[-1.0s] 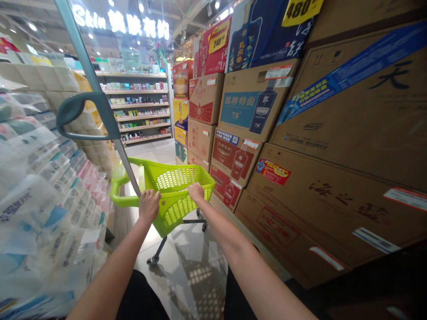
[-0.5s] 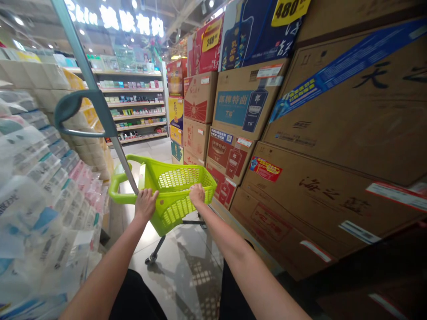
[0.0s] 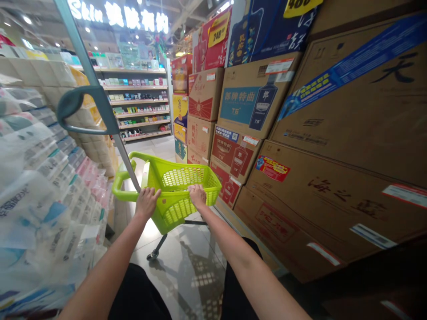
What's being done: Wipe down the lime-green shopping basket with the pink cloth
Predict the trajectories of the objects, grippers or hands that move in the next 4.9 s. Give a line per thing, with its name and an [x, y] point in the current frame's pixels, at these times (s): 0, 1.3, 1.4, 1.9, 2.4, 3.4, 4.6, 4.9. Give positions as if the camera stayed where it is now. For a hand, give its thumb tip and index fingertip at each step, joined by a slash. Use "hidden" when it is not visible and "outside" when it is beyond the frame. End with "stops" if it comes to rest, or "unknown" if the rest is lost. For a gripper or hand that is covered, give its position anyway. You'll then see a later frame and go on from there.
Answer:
pink cloth: [193, 189] [151, 188] [163, 190] [191, 193] [152, 192] [142, 180] hidden hidden
left hand: [155, 196]/[161, 192] [139, 190]/[143, 184] [139, 190]/[145, 189] [145, 191]/[149, 195] [143, 189]/[149, 193] [112, 194]/[129, 187] [141, 189]/[151, 189] [141, 191]/[150, 189]
right hand: [187, 188]/[188, 186] [154, 202]/[152, 188] [165, 205]/[165, 191] [188, 202]/[186, 194] [160, 207]/[154, 197] [146, 188]/[140, 181] unknown

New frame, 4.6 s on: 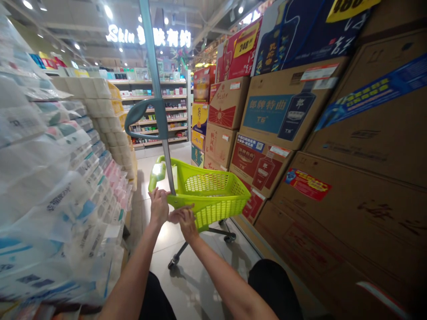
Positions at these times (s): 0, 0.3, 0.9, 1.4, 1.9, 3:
lime-green shopping basket cart: [200, 192] [200, 192] [202, 191] [200, 191] [196, 190] [188, 189]
pink cloth: hidden hidden [196, 205] [198, 204] [200, 208] [206, 199]
left hand: [163, 194]/[172, 194] [163, 196]/[171, 194] [191, 201]/[191, 192] [188, 196]/[190, 193] [180, 193]/[182, 193] [187, 197]/[185, 192]

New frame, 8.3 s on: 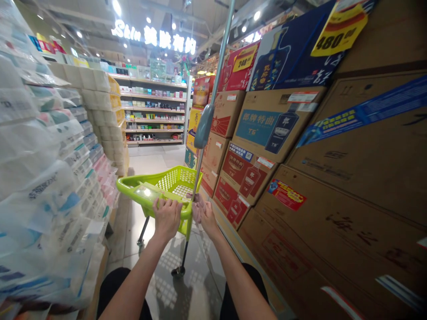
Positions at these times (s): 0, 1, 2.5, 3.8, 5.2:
lime-green shopping basket cart: [167, 193] [174, 189] [166, 193] [160, 196] [175, 195]
pink cloth: [197, 210] hidden [212, 220] hidden [179, 201]
left hand: [180, 204]/[179, 209] [192, 209]/[191, 209] [179, 210]/[178, 195] [177, 212]/[176, 200] [176, 214]/[172, 199]

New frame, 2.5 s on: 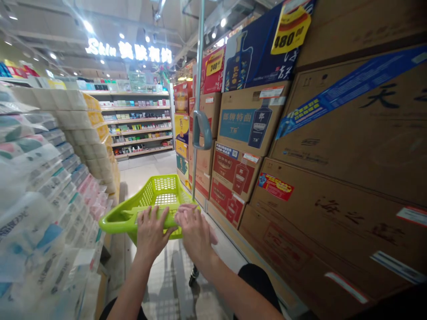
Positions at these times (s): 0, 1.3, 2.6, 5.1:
lime-green shopping basket cart: [155, 208] [148, 213] [164, 209] [181, 205]
pink cloth: [206, 229] hidden [169, 215] [174, 259]
left hand: [170, 224]/[168, 208] [167, 228]/[165, 214] [167, 229]/[161, 213] [165, 242]/[158, 220]

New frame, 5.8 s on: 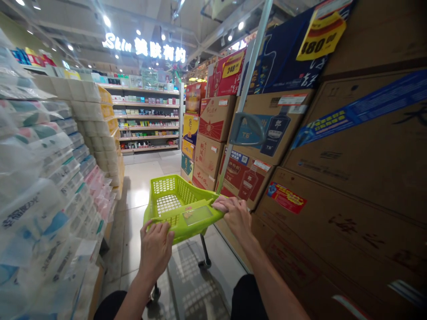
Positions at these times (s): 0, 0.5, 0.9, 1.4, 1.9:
lime-green shopping basket cart: [180, 207] [168, 208] [162, 206] [168, 213] [159, 229]
pink cloth: [221, 204] [207, 209] [195, 210] [214, 199] [196, 218]
left hand: [170, 229]/[172, 233] [170, 221]/[165, 212] [155, 213]/[155, 205] [193, 235]/[186, 215] [210, 263]/[201, 227]
right hand: [227, 211]/[214, 203] [215, 217]/[202, 208] [198, 215]/[191, 210] [217, 208]/[208, 200] [203, 221]/[195, 213]

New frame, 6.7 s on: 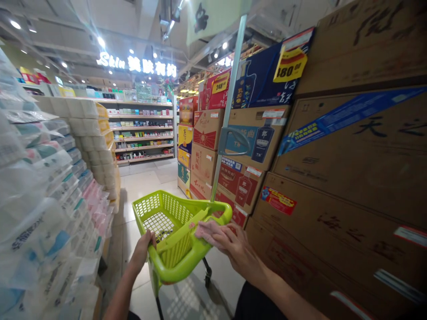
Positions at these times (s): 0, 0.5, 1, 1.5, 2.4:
lime-green shopping basket cart: [175, 233] [179, 218] [179, 209] [184, 212] [188, 220]
pink cloth: [207, 231] [210, 233] [202, 228] [208, 245] [216, 293]
left hand: [150, 229]/[154, 245] [179, 176]/[174, 182] [180, 194]/[176, 192] [178, 212]/[176, 215] [179, 218]/[173, 221]
right hand: [225, 245]/[210, 239] [213, 226]/[203, 215] [203, 217]/[198, 213] [220, 241]/[216, 228] [221, 276]/[217, 263]

